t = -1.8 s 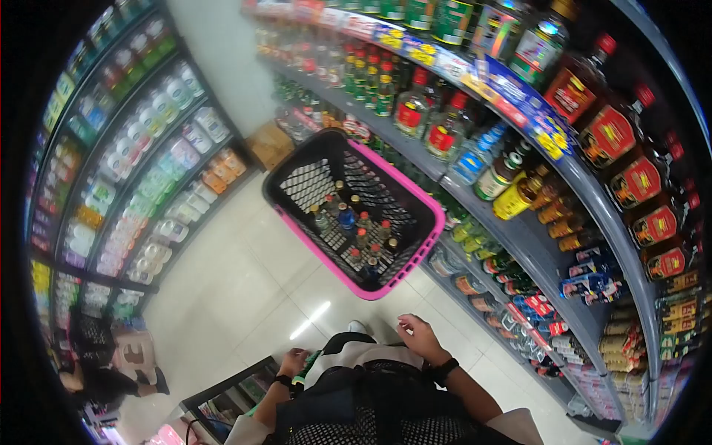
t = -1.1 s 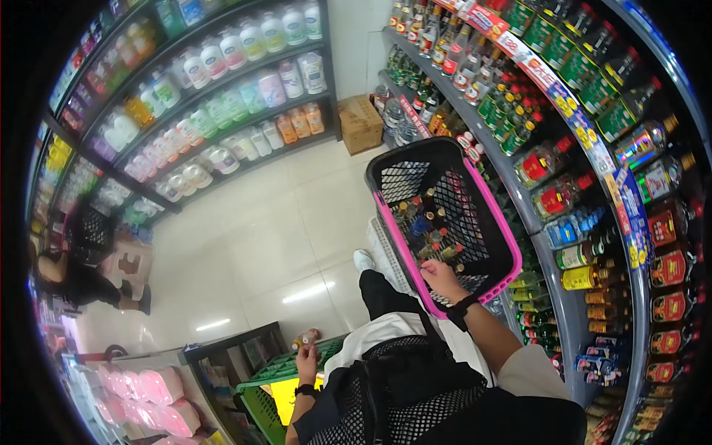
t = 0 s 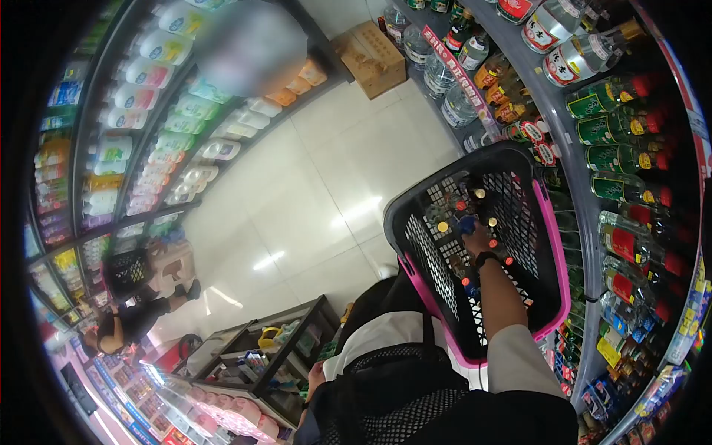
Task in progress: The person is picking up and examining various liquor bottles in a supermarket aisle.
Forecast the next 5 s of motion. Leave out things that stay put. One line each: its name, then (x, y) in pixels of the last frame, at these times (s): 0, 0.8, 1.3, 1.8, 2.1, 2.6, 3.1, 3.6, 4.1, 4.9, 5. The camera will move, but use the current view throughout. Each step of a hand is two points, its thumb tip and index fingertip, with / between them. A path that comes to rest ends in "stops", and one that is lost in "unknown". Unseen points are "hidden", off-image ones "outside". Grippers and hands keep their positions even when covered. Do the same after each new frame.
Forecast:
blue glass liquor bottle: (467, 225) (481, 245) (510, 350) (535, 401) (548, 440) outside (574, 438) (597, 417) (602, 412) (611, 400) (611, 400)
left hand: (326, 362)/(326, 358) (323, 255)/(324, 248) (487, 336)/(537, 314) (514, 431)/(542, 416) outside outside outside unknown
right hand: (461, 230)/(472, 221) (491, 259)/(498, 255) (528, 430)/(529, 421) outside outside outside (585, 437)/(588, 440) (601, 416)/(607, 417) (598, 416)/(607, 418) (600, 409)/(610, 411) (601, 408)/(611, 410)

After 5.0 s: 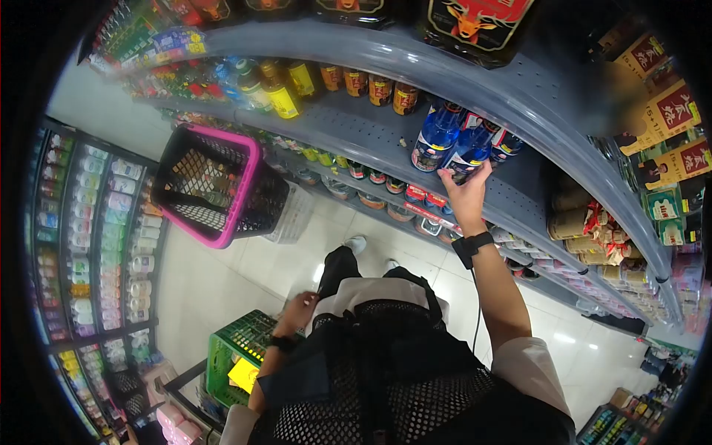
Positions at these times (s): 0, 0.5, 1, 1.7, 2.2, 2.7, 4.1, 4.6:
blue glass liquor bottle: hidden hidden hidden (256, 227) (256, 227) (253, 225) (146, 188) (222, 228)
left hand: (316, 295)/(315, 292) (307, 327)/(310, 329) (279, 350)/(282, 352) (213, 350)/(215, 349) (210, 328)/(216, 332) (166, 311)/(171, 317) (126, 218)/(138, 197) (200, 278)/(226, 257)
right hand: (442, 168)/(482, 151) (439, 174)/(477, 154) (322, 268)/(330, 246) (198, 259)/(200, 253) (226, 226)/(234, 224) (247, 230)/(249, 225) (107, 207)/(114, 190) (195, 285)/(219, 285)

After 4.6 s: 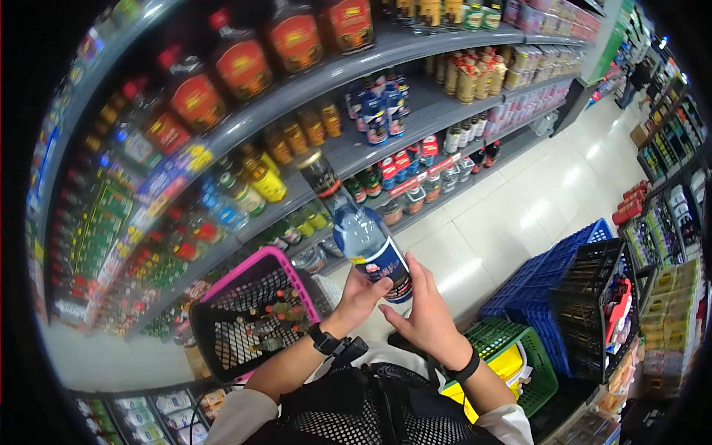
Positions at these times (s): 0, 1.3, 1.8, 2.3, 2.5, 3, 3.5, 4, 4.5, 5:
blue glass liquor bottle: (365, 239) (463, 126) (431, 115) (431, 121) (432, 120) (446, 127) stops
left hand: (389, 277)/(388, 250) (358, 238)/(372, 244) (404, 280)/(408, 291) (458, 293)/(461, 298) (482, 294)/(485, 296) (503, 307)/(502, 310) (496, 348)/(497, 356) (432, 433)/(433, 432) outside/(393, 444) outside
right hand: (385, 305)/(410, 252) (441, 129)/(444, 107) (428, 126)/(427, 120) (434, 130)/(431, 117) (436, 132)/(435, 120) (464, 147)/(456, 126) (440, 264)/(426, 259) (370, 399)/(361, 395) (269, 396)/(268, 392) (266, 376)/(263, 368)

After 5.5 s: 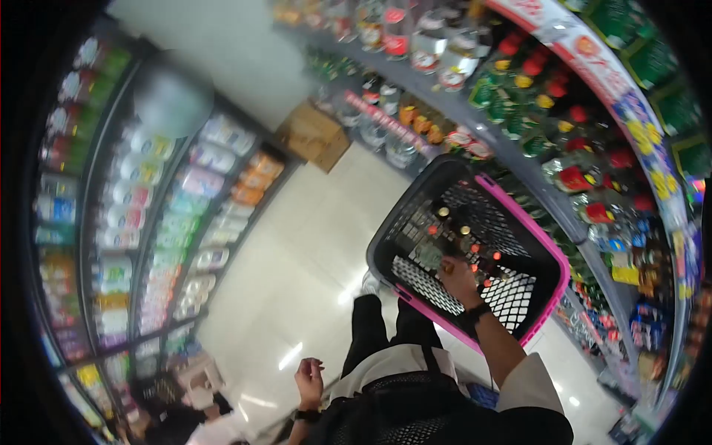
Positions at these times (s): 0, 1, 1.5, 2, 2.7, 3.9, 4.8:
clear gold-capped bottle with green label: (434, 257) (539, 364) (632, 361) (646, 362) (656, 368) hidden hidden
left hand: (313, 357)/(318, 359) (525, 383)/(560, 347) (623, 411)/(641, 384) (640, 401)/(650, 379) (659, 384)/(671, 370) (617, 367)/(616, 365) (607, 377)/(602, 376)
right hand: (439, 268)/(443, 257) outside/(595, 419) (620, 419)/(629, 411) (627, 413)/(644, 406) (661, 376)/(665, 376) unknown

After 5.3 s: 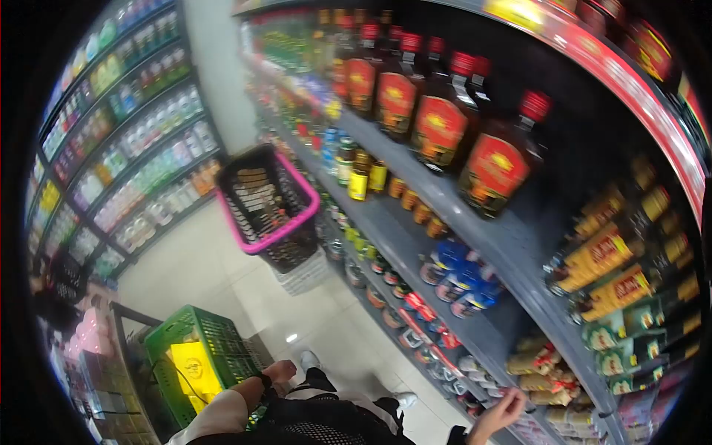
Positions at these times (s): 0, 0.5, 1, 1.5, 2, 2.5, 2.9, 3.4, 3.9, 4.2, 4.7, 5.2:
small red-capped bottle with orange label: hidden hidden (280, 254) (280, 254) (277, 251) (250, 174) (217, 138) (235, 153) (286, 181) (327, 215) (412, 205) (431, 214)
left hand: (293, 371)/(293, 366) (222, 351)/(224, 353) (205, 354)/(208, 356) (180, 298)/(184, 305) (174, 244)/(176, 251) (211, 165)/(213, 163) (207, 136)/(225, 129) (214, 150)/(230, 145) (263, 185)/(280, 174) (306, 229)/(318, 222) (401, 218)/(410, 202) (432, 220)/(436, 203)
right hand: (512, 390)/(508, 389) (117, 365)/(134, 389) (211, 187)/(216, 181) (253, 226)/(257, 223) (266, 233)/(269, 234) (238, 151)/(242, 151) (211, 112)/(214, 110) (228, 116)/(240, 109) (251, 178)/(276, 175) (273, 245)/(300, 256) (297, 302)/(316, 318) (390, 313)/(407, 321)

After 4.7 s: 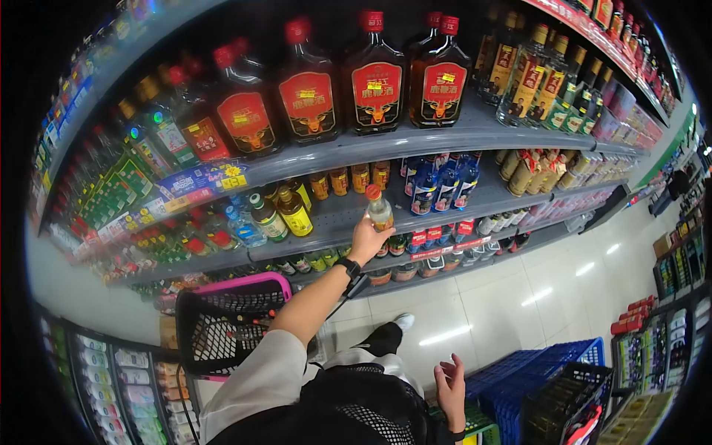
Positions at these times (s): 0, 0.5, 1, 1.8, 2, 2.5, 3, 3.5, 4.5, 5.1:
small red-capped bottle with orange label: (379, 211) (389, 201) (393, 205) (401, 210) (401, 210) (401, 210) (401, 210) (401, 210) hidden hidden
left hand: (393, 227)/(380, 210) (399, 203)/(384, 190) (401, 209)/(388, 199) (399, 245)/(390, 234) (407, 317)/(404, 306) (382, 434)/(376, 431) outside outside outside (197, 444)/outside
right hand: (436, 367)/(453, 353) (479, 282)/(486, 271) (490, 257)/(493, 245) (527, 289)/(525, 277) (523, 303)/(520, 293) (458, 350)/(451, 341) (330, 429)/(326, 417) (248, 423)/(249, 417) (227, 355)/(231, 348) (215, 354)/(220, 351)

